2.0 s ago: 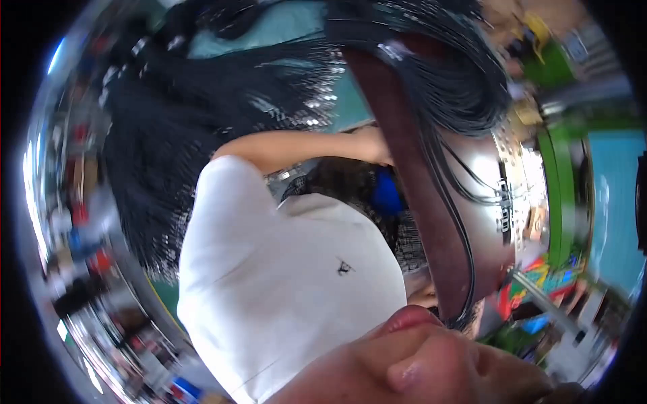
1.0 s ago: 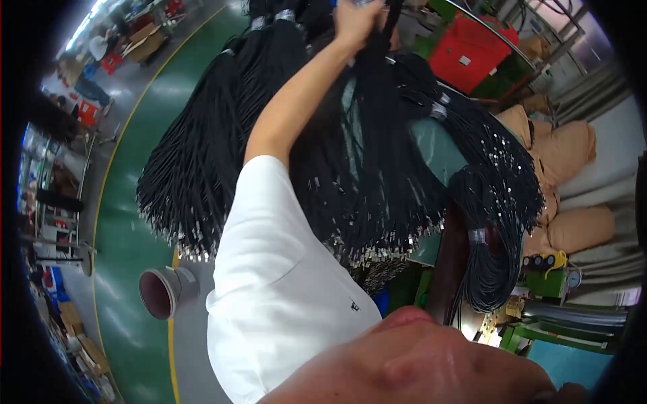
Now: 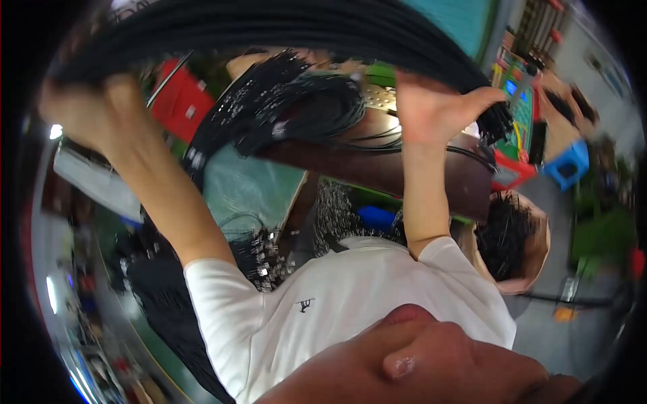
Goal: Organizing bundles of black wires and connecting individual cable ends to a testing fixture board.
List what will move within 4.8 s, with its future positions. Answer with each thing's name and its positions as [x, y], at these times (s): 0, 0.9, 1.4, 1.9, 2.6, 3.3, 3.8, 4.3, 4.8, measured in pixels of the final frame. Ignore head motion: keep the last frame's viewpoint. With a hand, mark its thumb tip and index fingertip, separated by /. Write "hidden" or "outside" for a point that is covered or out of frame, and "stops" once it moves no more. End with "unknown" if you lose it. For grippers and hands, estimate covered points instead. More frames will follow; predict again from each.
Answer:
long tied bundle of black cables: [288, 25] [302, 55] [330, 84] [319, 78] [305, 96] [339, 107] [336, 110] [341, 88] [351, 61]
left hand: [79, 80]/[124, 14] [343, 86]/[299, 25] [357, 96]/[358, 78] [359, 96]/[361, 81] [356, 111]/[369, 106] [364, 126]/[365, 115] [363, 115]/[372, 110] [361, 92]/[358, 86] [363, 90]/[356, 72]
right hand: [510, 100]/[449, 32] [280, 70]/[300, 33] [307, 38]/outside [325, 53]/outside [302, 82]/[306, 18] [413, 50]/[388, 44] [340, 50]/[343, 25] [299, 184]/[287, 179] [299, 129]/[271, 100]

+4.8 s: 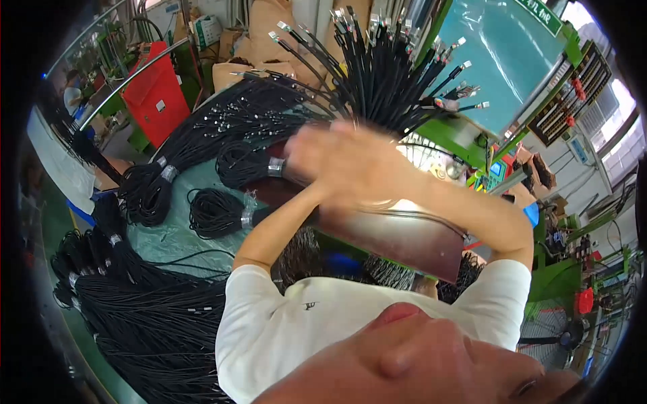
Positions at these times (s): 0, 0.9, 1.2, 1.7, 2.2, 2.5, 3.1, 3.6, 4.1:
long tied bundle of black cables: [374, 121] [380, 194] [359, 238] [382, 250] [391, 232] [383, 213] [363, 201] stops
small bunch of black cables: [409, 215] [409, 215] [409, 215] [409, 215] [409, 215] [409, 215] [409, 215] [409, 215] [394, 204]
left hand: [376, 153]/[372, 131] [387, 208]/[388, 186] [392, 255]/[406, 242] [277, 253]/[288, 216] [266, 205]/[295, 183] [276, 177]/[301, 162] [340, 214]/[353, 178] [391, 197]/[388, 195] [400, 203]/[401, 200]
right hand: [328, 192]/[307, 152] [393, 250]/[393, 220] [446, 262]/[443, 240] [453, 262]/[438, 240] [471, 274]/[460, 255] [455, 249]/[449, 243] [459, 256]/[431, 267] [448, 254]/[427, 260] [435, 217]/[438, 211]

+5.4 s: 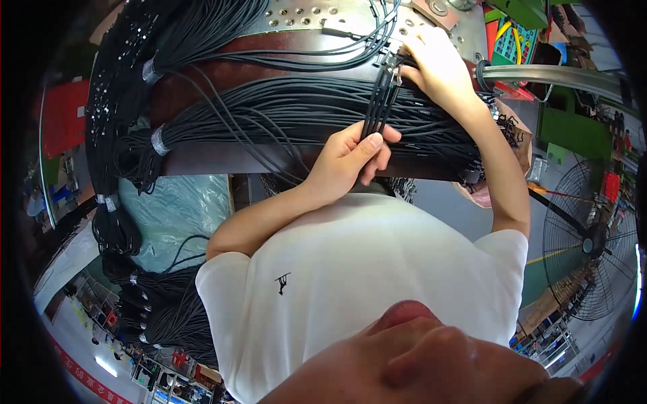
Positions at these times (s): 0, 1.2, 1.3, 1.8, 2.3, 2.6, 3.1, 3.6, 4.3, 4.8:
small bunch of black cables: [369, 141] [364, 151] [360, 146] [357, 139] [362, 152] [362, 153] [363, 156] [367, 159] [379, 162] [375, 167]
metal fixture bar: [379, 42] [375, 75] [378, 72] [372, 71] [374, 73] [375, 72] [379, 73] [385, 74] [400, 75] [399, 75]
left hand: [377, 128]/[397, 134] [363, 112]/[385, 126] [348, 108]/[373, 118] [352, 101]/[374, 115] [344, 85]/[373, 84] [354, 86]/[376, 95] [374, 94]/[396, 115] [392, 107]/[383, 129] [376, 110]/[387, 97] [374, 72]/[403, 84]
right hand: [405, 63]/[408, 46] [390, 85]/[385, 76] [398, 78]/[394, 65] [379, 81]/[372, 71] [399, 80]/[389, 67] [397, 83]/[389, 71] [392, 95]/[386, 76] [402, 104]/[398, 90] [433, 74]/[427, 62] [418, 88]/[411, 77]

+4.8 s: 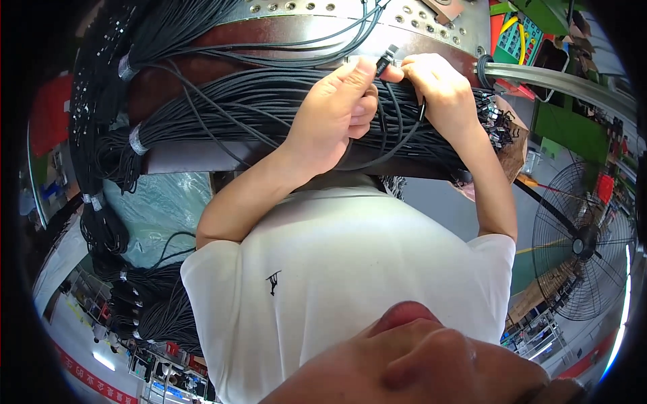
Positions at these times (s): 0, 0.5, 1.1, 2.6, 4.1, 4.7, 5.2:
small bunch of black cables: [364, 164] [367, 166] [372, 162] [335, 170] [322, 81] [326, 77] [326, 77]
metal fixture bar: [394, 66] [394, 65] [395, 64] [359, 61] hidden hidden hidden
left hand: [367, 64]/[398, 77] [392, 93]/[395, 110] [386, 116]/[392, 100] [318, 47]/[311, 88] outside outside outside
right hand: [414, 81]/[407, 69] [424, 86]/[416, 72] [420, 74]/[420, 63] [384, 71]/[381, 51] outside outside outside

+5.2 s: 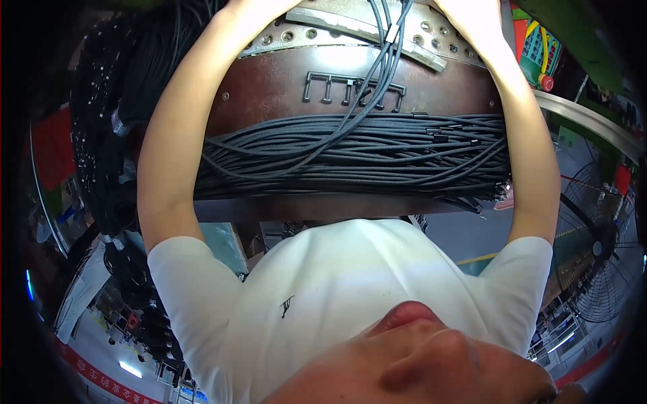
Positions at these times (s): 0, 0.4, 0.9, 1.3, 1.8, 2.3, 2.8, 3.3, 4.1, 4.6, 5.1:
small bunch of black cables: [346, 123] [346, 123] [346, 123] [346, 123] [346, 123] [346, 123] [346, 123] [346, 123] [346, 123] [346, 123] [276, 108]
black comb-shaped plastic runner: [354, 89] [354, 89] [354, 89] [354, 89] [354, 89] [354, 89] [354, 89] [354, 89] [354, 89] [444, 103] hidden
left hand: outside outside outside [283, 93]/[296, 44] [260, 190]/[257, 180] [260, 175]/[254, 165] [296, 191]/[287, 167] [341, 156]/[336, 140] [373, 163]/[363, 147] [403, 182]/[396, 119] [314, 124]/[324, 107]
right hand: outside outside outside [502, 59]/[506, 37] [444, 188]/[445, 174] [447, 173]/[448, 161] [442, 177]/[452, 165] [426, 184]/[425, 177] [544, 192]/[543, 180] [479, 100]/[479, 88] [424, 66]/[437, 46]

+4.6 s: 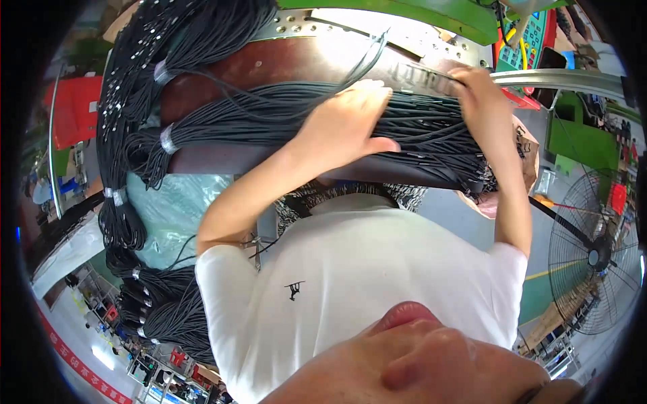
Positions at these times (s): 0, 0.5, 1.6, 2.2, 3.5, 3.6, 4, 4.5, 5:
small bunch of black cables: [318, 99] [297, 71] [318, 85] stops
small bunch of black cables: hidden hidden [467, 142] [372, 124] [370, 149] [368, 147] [378, 158] [391, 162] [386, 179]
metal fixture bar: [366, 32] [366, 32] [366, 32] [395, 49] [393, 77] [390, 75] [398, 80] stops
left hand: [393, 145]/[388, 93] [324, 89]/[333, 75] [488, 152]/[477, 168] [384, 105]/[399, 123] [370, 111]/[389, 126] [376, 112]/[393, 128] [384, 111]/[409, 131] [401, 123]/[414, 127] [420, 118]/[426, 154]
right hand: [458, 85]/[457, 75] [415, 63]/[427, 50] [516, 144]/[493, 111] [423, 67]/[434, 68] [400, 84]/[395, 73] [409, 83]/[397, 69] [409, 86]/[408, 77] [430, 84]/[430, 73] [430, 89]/[428, 86]

